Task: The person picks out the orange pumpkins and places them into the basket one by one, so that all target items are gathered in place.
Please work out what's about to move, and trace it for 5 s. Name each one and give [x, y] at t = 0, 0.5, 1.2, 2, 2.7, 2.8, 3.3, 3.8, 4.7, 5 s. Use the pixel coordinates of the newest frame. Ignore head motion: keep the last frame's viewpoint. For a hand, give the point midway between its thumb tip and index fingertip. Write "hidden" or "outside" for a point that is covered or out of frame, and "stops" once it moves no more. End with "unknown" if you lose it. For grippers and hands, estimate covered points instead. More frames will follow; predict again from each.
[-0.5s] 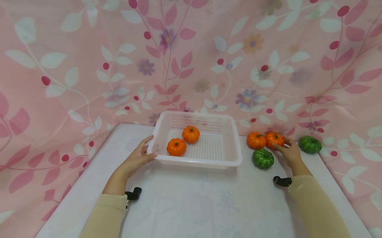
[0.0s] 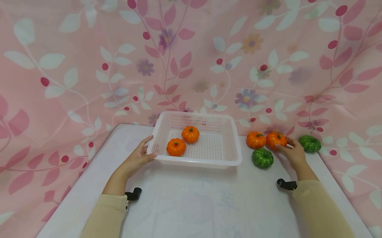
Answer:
small orange pumpkin: [276, 141] [279, 140] [280, 142] [273, 141] [256, 139] [254, 139] [240, 139] [227, 140] [212, 140] [209, 142]
right hand: [281, 140] [284, 140] [284, 140] [278, 139] [262, 138] [259, 138] [244, 137] [232, 139] [215, 138] [210, 140]

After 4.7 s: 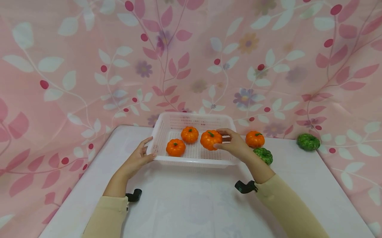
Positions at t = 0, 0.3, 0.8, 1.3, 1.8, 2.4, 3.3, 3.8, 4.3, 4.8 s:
small orange pumpkin: [211, 140] [208, 141] [205, 146] [204, 148] stops
right hand: [214, 138] [209, 140] [205, 144] [205, 145] [204, 147] [205, 147] [206, 141] [211, 139] [220, 138] [235, 136]

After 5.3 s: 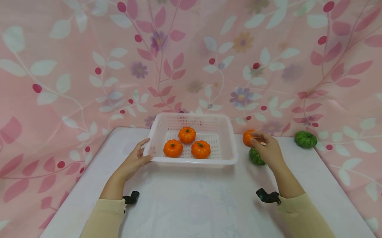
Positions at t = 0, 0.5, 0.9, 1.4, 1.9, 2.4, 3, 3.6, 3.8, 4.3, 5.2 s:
small orange pumpkin: [251, 138] [251, 138] [251, 138] [251, 138] [251, 138] [251, 138] [252, 137] [257, 134] [257, 134] [255, 134] [242, 130]
right hand: [250, 137] [260, 136] [264, 135] [261, 133] [258, 135] [257, 136] [258, 135] [263, 132] [263, 132] [262, 132] [249, 127]

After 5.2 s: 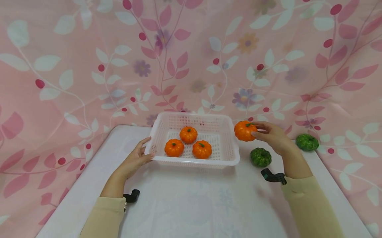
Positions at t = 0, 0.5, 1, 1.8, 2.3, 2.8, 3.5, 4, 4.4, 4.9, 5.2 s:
small orange pumpkin: [245, 131] [234, 129] [224, 126] [213, 128] [210, 130] [208, 132] [207, 135] stops
right hand: [251, 128] [238, 127] [228, 123] [214, 124] [210, 126] [208, 128] [207, 131] [208, 132] [208, 130] [211, 127] [213, 124]

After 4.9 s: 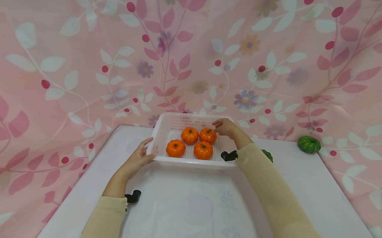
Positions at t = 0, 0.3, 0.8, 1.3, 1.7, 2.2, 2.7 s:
right hand: [212, 127] [215, 125] [222, 128] [227, 132] [233, 137] [242, 142] [253, 148]

